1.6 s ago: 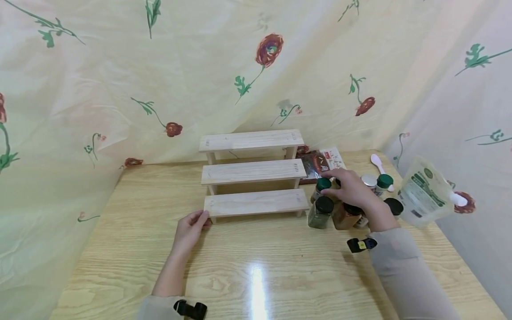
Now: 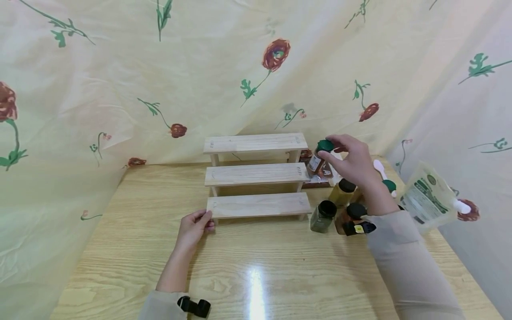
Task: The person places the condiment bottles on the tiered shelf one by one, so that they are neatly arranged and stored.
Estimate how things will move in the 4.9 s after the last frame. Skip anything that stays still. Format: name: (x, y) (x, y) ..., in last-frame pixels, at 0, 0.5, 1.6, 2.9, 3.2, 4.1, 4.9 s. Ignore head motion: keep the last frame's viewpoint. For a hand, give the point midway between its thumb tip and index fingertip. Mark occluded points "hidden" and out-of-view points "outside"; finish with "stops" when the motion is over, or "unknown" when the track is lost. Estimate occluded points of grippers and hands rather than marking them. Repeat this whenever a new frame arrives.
green-capped bottle of red spice: (319, 156) (305, 150) (269, 139) (231, 129) (224, 128) (220, 128) (220, 128)
right hand: (330, 147) (316, 140) (276, 126) (236, 116) (228, 115) (228, 118) (257, 137)

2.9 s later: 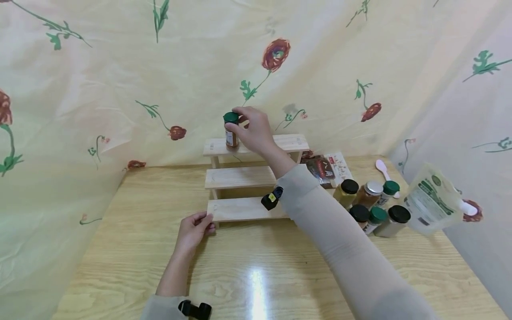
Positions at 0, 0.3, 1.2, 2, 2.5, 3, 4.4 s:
green-capped bottle of red spice: (231, 131) (224, 130) (219, 130) stops
right hand: (236, 117) (227, 116) (228, 120) (258, 139) (273, 150) (289, 159) (343, 171)

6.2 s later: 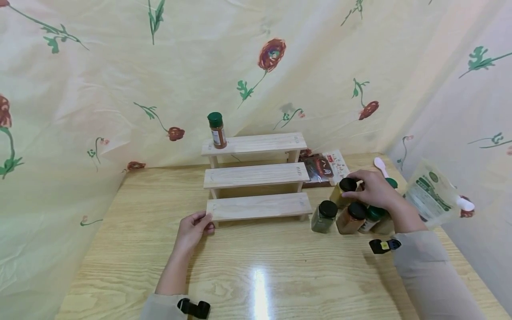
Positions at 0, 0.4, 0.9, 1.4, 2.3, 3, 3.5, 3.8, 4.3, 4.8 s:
black-capped jar of yellow spice: (342, 192) (342, 187) (342, 172) (335, 161) (306, 143) (284, 133) (263, 128) (255, 127) stops
right hand: (352, 187) (352, 179) (352, 164) (345, 151) (315, 132) (291, 122) (268, 117) (260, 118) (259, 123) (278, 133)

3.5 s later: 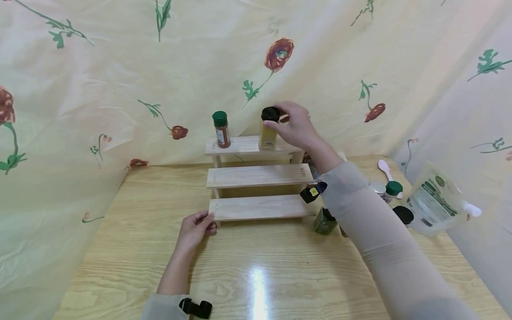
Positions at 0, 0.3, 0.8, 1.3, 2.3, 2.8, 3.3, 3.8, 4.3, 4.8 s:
black-capped jar of yellow spice: (269, 128) (260, 127) stops
right hand: (274, 117) (265, 118) (264, 123) (283, 133) (327, 151) (347, 165) (368, 173) (376, 185) (377, 191) (375, 185)

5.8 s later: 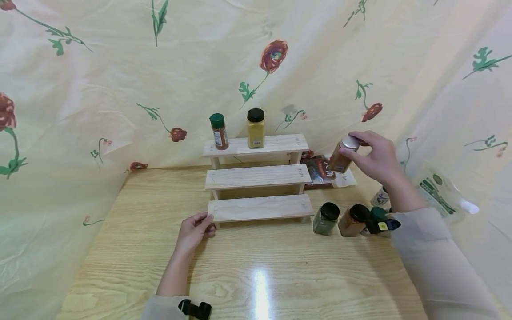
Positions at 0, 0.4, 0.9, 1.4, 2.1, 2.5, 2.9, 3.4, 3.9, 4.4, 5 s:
silver-capped jar of brown spice: (343, 155) (331, 140) (318, 130) (305, 127) (292, 127) stops
right hand: (352, 142) (341, 128) (326, 117) (312, 113) (298, 112) (297, 113) (307, 116) (329, 132) (350, 150) (372, 164) (393, 176)

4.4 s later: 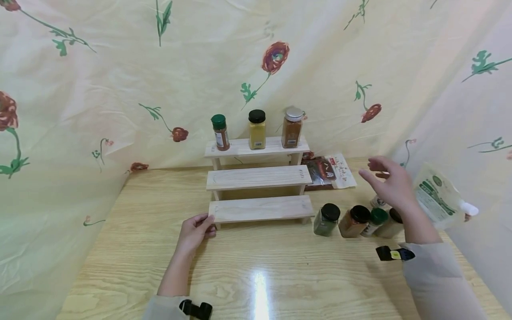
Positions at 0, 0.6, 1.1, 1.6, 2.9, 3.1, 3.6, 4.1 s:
green-capped shaker with white and blue label: (380, 200) (380, 200) (388, 194) (387, 192) (366, 176) (361, 174) (347, 171) (322, 169)
right hand: (372, 165) (393, 177) (395, 184) (396, 185) (370, 167) (365, 165) (349, 163) (327, 161)

